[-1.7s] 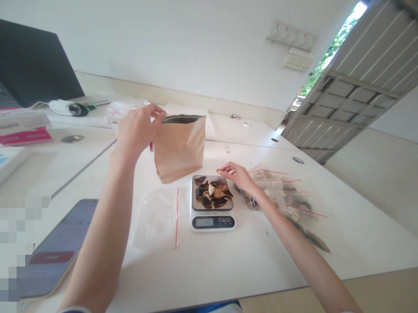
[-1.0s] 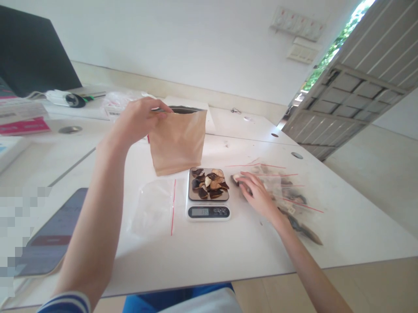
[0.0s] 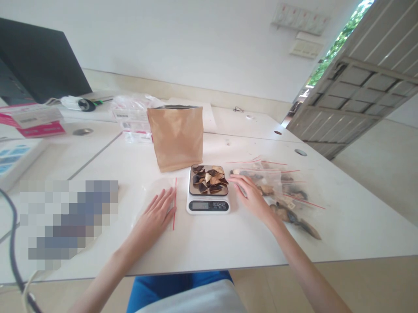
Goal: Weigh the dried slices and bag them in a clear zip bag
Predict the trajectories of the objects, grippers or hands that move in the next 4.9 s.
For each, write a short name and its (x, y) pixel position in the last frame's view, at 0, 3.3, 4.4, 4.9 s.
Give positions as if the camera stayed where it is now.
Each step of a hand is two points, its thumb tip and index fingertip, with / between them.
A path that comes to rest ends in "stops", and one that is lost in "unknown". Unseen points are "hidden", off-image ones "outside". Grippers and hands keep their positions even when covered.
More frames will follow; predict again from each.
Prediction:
brown paper pouch: (176, 138) (197, 159) (177, 134) (177, 134)
left hand: (174, 208)/(176, 193) (181, 152)/(185, 163) (142, 94)/(149, 95) (136, 88)/(138, 80)
right hand: (235, 186)/(226, 182) (199, 162)/(196, 168) (229, 187)/(228, 185) (229, 187)/(231, 185)

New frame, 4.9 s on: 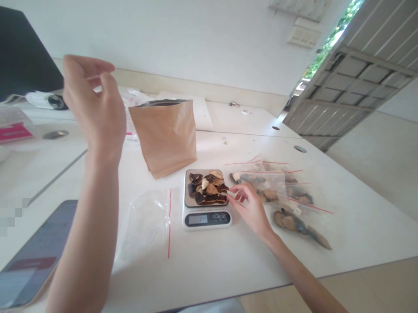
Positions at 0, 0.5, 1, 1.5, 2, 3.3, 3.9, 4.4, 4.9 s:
clear zip bag with red seal: (148, 225) (148, 225) (148, 227) (151, 241) (153, 235) (172, 181) (170, 179) (169, 177) (165, 185)
handful of dried slices: (206, 189) (206, 189) (206, 189) (206, 189) (206, 189) (206, 189) (207, 187) (198, 156) (168, 167)
right hand: (230, 194)/(232, 193) (251, 221)/(244, 219) (239, 224)/(231, 223) (154, 237)/(151, 239) (153, 222)/(162, 228) (203, 195)/(207, 171) (202, 186)/(208, 183) (188, 138)/(197, 147) (153, 165)/(163, 162)

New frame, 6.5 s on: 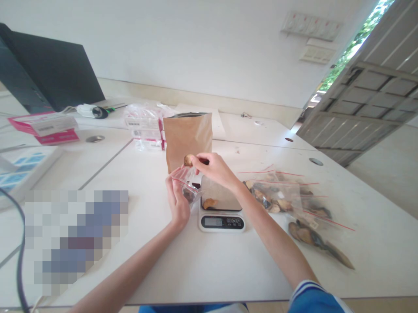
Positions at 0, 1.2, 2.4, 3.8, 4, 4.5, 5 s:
clear zip bag with red seal: (186, 185) (187, 183) (192, 203) (210, 240) (205, 237) (207, 237) (203, 239)
handful of dried slices: (188, 193) (186, 189) (194, 206) (211, 248) (205, 244) (206, 243) (202, 247)
left hand: (174, 179)/(179, 170) (170, 177)/(175, 172) (168, 209)/(174, 181) (179, 216)/(185, 217) (175, 213)/(180, 211) (175, 219)/(179, 219) (171, 219)/(178, 221)
right hand: (191, 156)/(197, 172) (214, 205)/(214, 209) (188, 252)/(201, 193) (242, 217)/(234, 214) (235, 219)/(231, 222) (245, 221)/(233, 225) (241, 223)/(228, 225)

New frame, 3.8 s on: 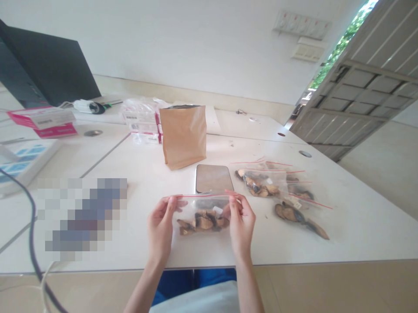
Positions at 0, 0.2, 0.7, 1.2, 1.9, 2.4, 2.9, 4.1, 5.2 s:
left hand: (175, 195)/(181, 199) (171, 193)/(176, 194) (171, 198)/(175, 200) (167, 198)/(174, 202) (174, 202)/(172, 205) (179, 204)/(180, 207) (181, 207)/(184, 209) (195, 209)/(196, 212) (200, 207)/(200, 209)
right hand: (231, 195)/(225, 196) (225, 198)/(223, 202) (234, 199)/(223, 205) (230, 202)/(220, 205) (224, 204)/(223, 207) (217, 205)/(214, 206) (221, 206)/(217, 206) (211, 211)/(208, 210) (202, 206)/(198, 209)

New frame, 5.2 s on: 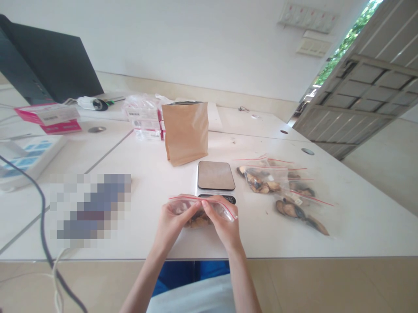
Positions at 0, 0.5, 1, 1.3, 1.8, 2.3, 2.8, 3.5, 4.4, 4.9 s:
clear zip bag with red seal: (201, 211) (199, 210) (270, 199) (270, 199) (268, 201) (268, 201) (268, 201) (268, 201) (264, 177) (205, 180)
handful of dried slices: (199, 219) (197, 215) (270, 206) (264, 204) (261, 206) (261, 206) (261, 206) (261, 206) (264, 182) (206, 192)
left hand: (202, 201)/(201, 204) (188, 191)/(195, 201) (183, 191)/(196, 190) (167, 160)/(158, 153) (183, 142)/(179, 138) (180, 157)/(167, 144) (173, 173)/(164, 163) (172, 172)/(166, 163) (178, 186)/(180, 185) (206, 175)/(203, 190)
right hand: (203, 201)/(200, 204) (227, 189)/(204, 201) (290, 173)/(292, 177) (266, 194)/(263, 184) (267, 196)/(263, 186) (268, 196)/(264, 187) (268, 196)/(264, 187) (268, 196)/(264, 188) (276, 177)/(277, 178) (206, 173)/(205, 184)

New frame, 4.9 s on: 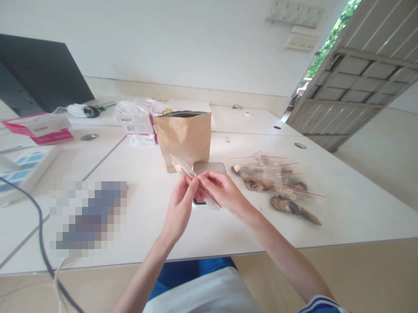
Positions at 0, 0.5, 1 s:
left hand: (198, 178)/(196, 192) (192, 177)/(188, 195) (186, 180)/(181, 199)
right hand: (197, 177)/(198, 187) (188, 184)/(199, 186) (185, 188)/(191, 195)

